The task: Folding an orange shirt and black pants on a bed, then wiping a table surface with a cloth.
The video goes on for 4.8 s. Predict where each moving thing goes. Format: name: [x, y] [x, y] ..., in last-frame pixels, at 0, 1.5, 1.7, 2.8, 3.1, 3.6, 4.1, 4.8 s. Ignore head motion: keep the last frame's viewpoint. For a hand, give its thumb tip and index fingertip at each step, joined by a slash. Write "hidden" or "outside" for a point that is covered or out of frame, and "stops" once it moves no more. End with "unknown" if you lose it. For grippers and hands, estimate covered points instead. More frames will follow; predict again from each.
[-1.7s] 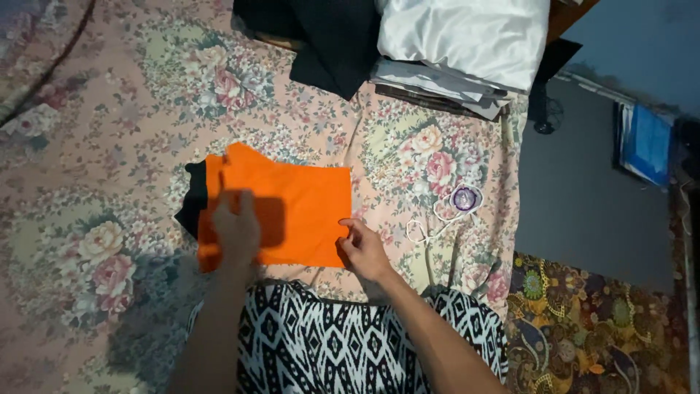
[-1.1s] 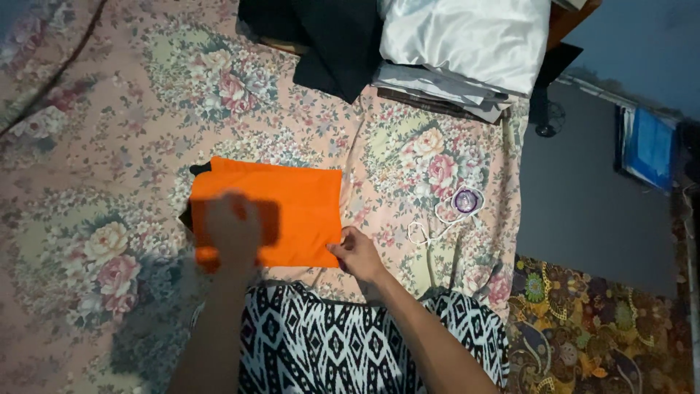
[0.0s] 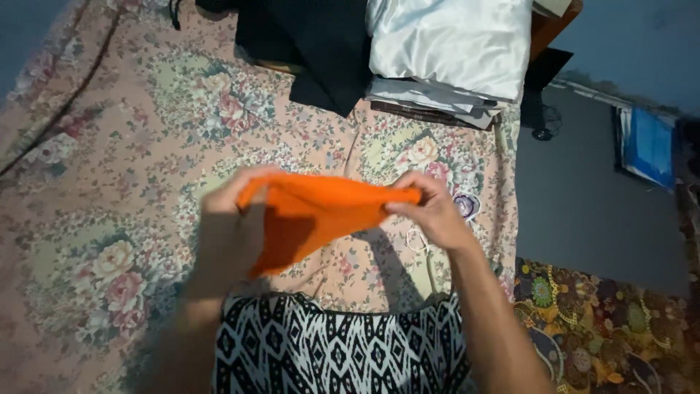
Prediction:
orange shirt with black collar: [317, 213] [358, 206] [358, 210] [357, 216] [366, 231] [373, 220] [394, 225] [454, 19]
left hand: [264, 184]/[285, 179] [313, 263]/[303, 267] [312, 259]/[302, 266] [326, 237]/[335, 234] [338, 226]/[349, 225] [354, 216]/[357, 207] [320, 213]/[304, 193] [394, 21]/outside
right hand: [388, 205]/[392, 202] [395, 259]/[403, 264] [395, 258]/[404, 260] [395, 240]/[390, 220] [403, 251]/[392, 228] [424, 236]/[407, 222] [443, 213]/[441, 193] [510, 39]/[528, 25]

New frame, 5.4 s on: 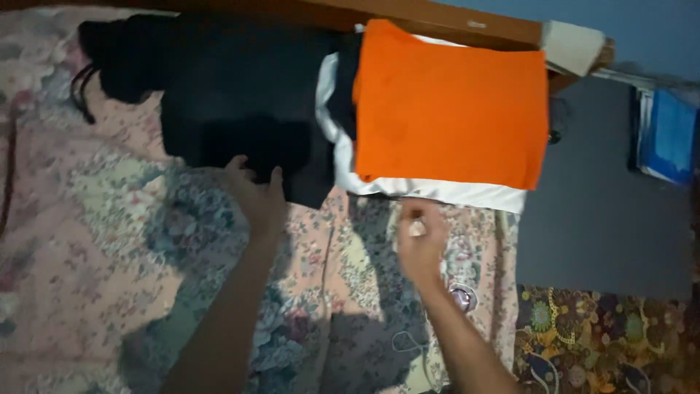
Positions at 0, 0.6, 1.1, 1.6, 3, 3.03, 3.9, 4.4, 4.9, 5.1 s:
black drawstring pants: [235, 104] [260, 187] [314, 291] [325, 357] outside outside outside [326, 387] [377, 325] [363, 344]
left hand: [276, 170]/[244, 156] [317, 322]/[310, 325] [290, 344]/[293, 330] outside outside outside outside outside unknown
right hand: [406, 215]/[407, 211] [332, 264]/[320, 251] outside/[358, 383] outside/[369, 384] outside outside outside outside outside unknown

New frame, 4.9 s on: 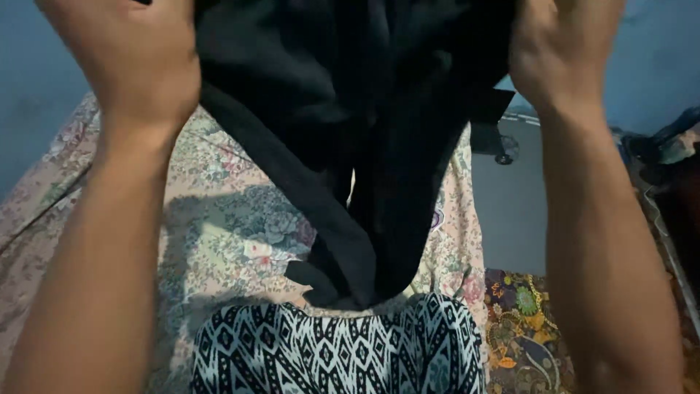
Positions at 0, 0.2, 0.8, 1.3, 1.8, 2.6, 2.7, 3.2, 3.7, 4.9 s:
black drawstring pants: [355, 120] [348, 124] [343, 197] [339, 228] [355, 192] [399, 118] [390, 115] [388, 134] [297, 169] [309, 230]
left hand: outside/[156, 2] [163, 13]/[151, 38] [256, 116]/[251, 127] [330, 173]/[309, 145] [322, 203]/[305, 147] [309, 180]/[300, 175] [279, 154]/[273, 148] [288, 242]/[262, 189] [249, 266]/[255, 237] [246, 218]/[220, 188]
right hand: [520, 0]/[526, 7] [523, 32]/[542, 4] [400, 140]/[414, 126] [353, 184]/[340, 162] [387, 164]/[389, 133] outside outside [459, 17]/outside [407, 141]/[387, 143] [370, 200]/[377, 149]

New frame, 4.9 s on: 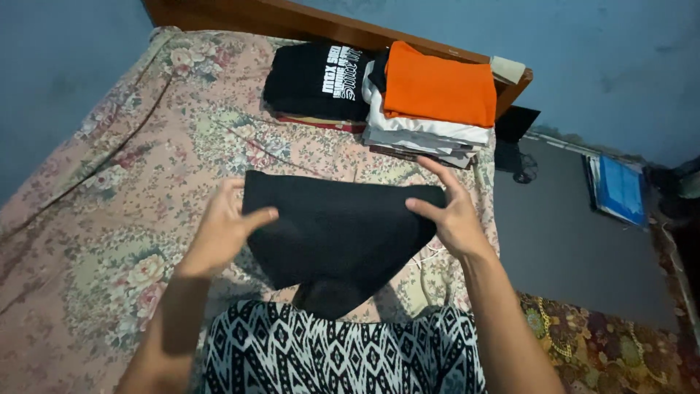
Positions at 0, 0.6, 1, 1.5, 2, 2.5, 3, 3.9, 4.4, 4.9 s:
black drawstring pants: [339, 232] [337, 59] [337, 222] [342, 242] [340, 233] [333, 216] [334, 222] [325, 77] [321, 66] [338, 57]
left hand: [279, 213]/[255, 181] outside [301, 283]/[302, 281] [310, 325]/[314, 298] [308, 299]/[299, 299] [287, 181]/[280, 183] [299, 218]/[278, 229] [303, 75]/[283, 46] [302, 74]/[303, 57] [325, 48]/[327, 37]
right hand: [404, 207]/[415, 158] [458, 23]/outside [409, 253]/[408, 246] [409, 310]/[407, 285] [414, 283]/[413, 273] [368, 170]/[372, 167] [369, 200]/[379, 195] [356, 73]/[368, 70] [372, 71]/[356, 73] [367, 78]/[343, 78]

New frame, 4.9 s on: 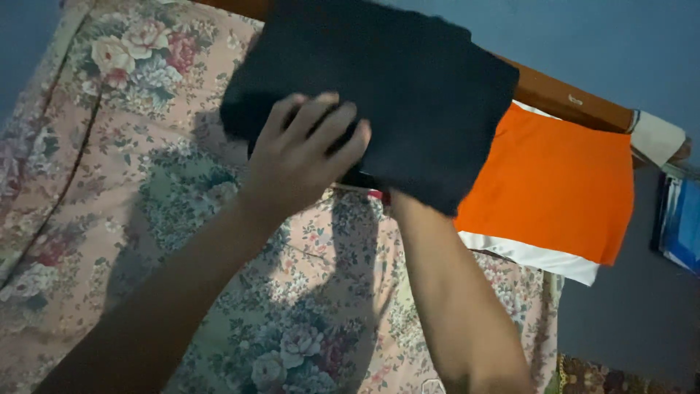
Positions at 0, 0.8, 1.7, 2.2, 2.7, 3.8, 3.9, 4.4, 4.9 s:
black drawstring pants: [372, 98] [343, 110] stops
round purple gadget with white cable: hidden hidden [471, 372] [590, 190] [554, 174] stops
beige wiping cloth: [658, 138] [658, 138] [658, 138] [658, 138] [658, 138] [658, 138] [658, 138] [652, 123] outside
left hand: [353, 143]/[360, 127] [319, 170]/[337, 117] [455, 380]/[455, 374] [610, 178]/[603, 177] [489, 232]/[500, 192] [496, 187]/[491, 158] [489, 191]/[482, 161] [514, 192]/[501, 164] [549, 172]/[536, 154]
right hand: [417, 130]/[375, 117] [430, 241]/[430, 221] [478, 381]/[482, 378] [618, 201]/[633, 185] [611, 221]/[622, 214] [575, 182]/[568, 175] [567, 176]/[554, 176] [624, 145]/[614, 155] outside

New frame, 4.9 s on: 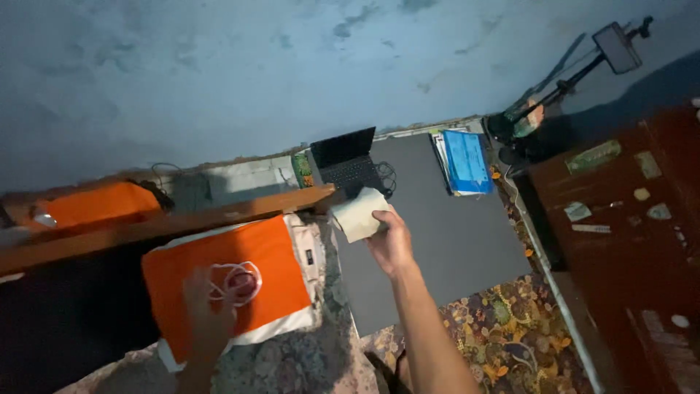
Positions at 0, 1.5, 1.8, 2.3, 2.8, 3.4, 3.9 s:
beige wiping cloth: [360, 214] outside outside outside outside outside outside
left hand: [230, 289]/[221, 278] outside outside outside outside outside outside
right hand: [378, 213]/[371, 199] outside outside outside outside outside outside

